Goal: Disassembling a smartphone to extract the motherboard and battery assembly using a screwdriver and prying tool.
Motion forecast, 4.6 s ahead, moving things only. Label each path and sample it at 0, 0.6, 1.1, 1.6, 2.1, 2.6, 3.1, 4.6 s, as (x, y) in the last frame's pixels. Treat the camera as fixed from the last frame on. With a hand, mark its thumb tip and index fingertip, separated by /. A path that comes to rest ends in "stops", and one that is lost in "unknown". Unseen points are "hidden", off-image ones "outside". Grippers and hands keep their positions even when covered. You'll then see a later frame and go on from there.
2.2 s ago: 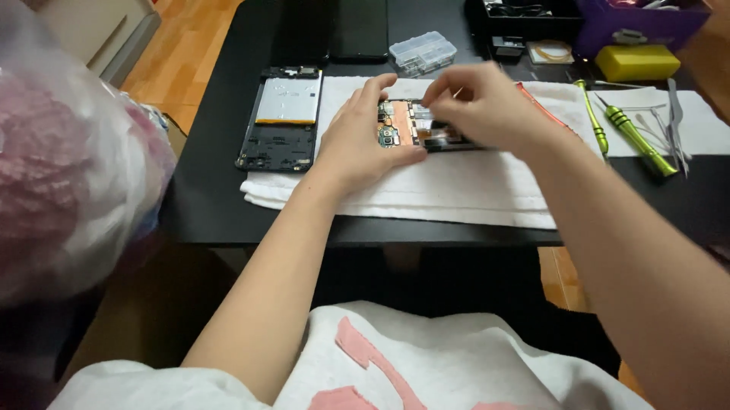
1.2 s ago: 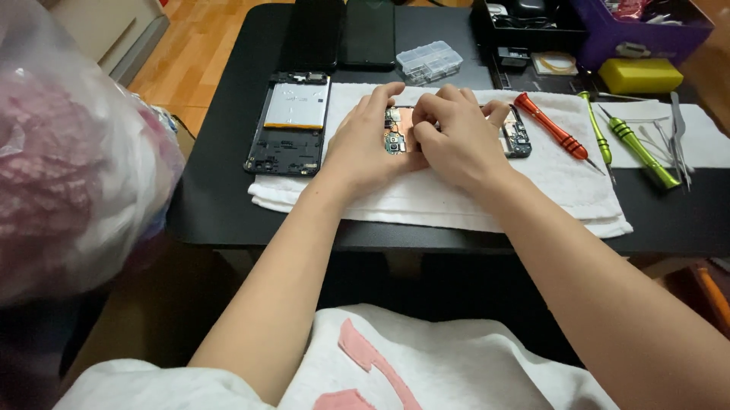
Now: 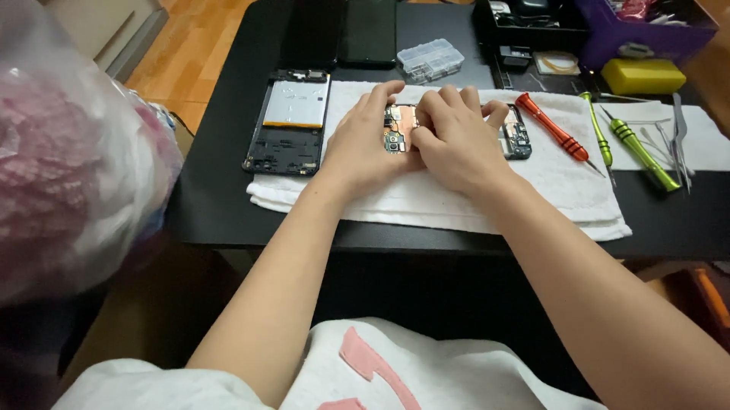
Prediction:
left hand: (432, 163)/(403, 86) (435, 163)/(404, 84) (438, 164)/(405, 83) (439, 164)/(405, 83) (429, 154)/(404, 85) (437, 163)/(404, 87) (438, 150)/(406, 67) (366, 143)/(383, 65)
right hand: (421, 135)/(424, 134) (426, 130)/(418, 117) (423, 120)/(429, 115) (429, 118)/(427, 103) (424, 123)/(427, 121) (438, 126)/(426, 117) (432, 108)/(427, 114) (402, 143)/(402, 134)

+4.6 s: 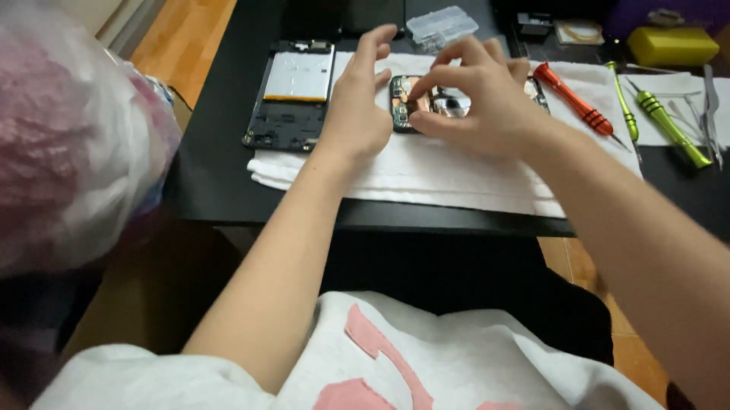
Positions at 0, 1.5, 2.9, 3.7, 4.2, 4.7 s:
small square camera module: (401, 120) hidden (290, 97) (287, 124) stops
left hand: (374, 118)/(393, 32) (390, 102)/(405, 56) (291, 98)/(291, 98) (248, 64)/(278, 45) (370, 128)/(375, 42) (371, 113)/(372, 42)
right hand: (412, 117)/(413, 108) (411, 136)/(422, 127) (404, 99)/(407, 103) (446, 87)/(439, 92) (418, 95)/(419, 88) (414, 134)/(399, 115)

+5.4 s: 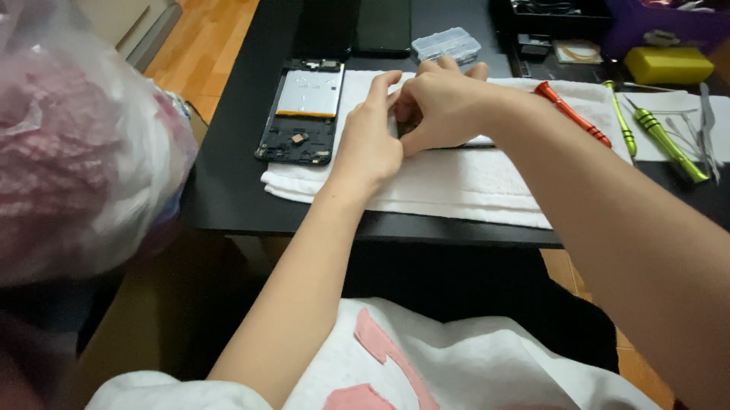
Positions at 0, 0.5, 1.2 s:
left hand: (388, 141)/(402, 76) (369, 141)/(394, 65) (377, 142)/(395, 70)
right hand: (398, 149)/(411, 134) (427, 129)/(436, 90) (453, 112)/(427, 114)

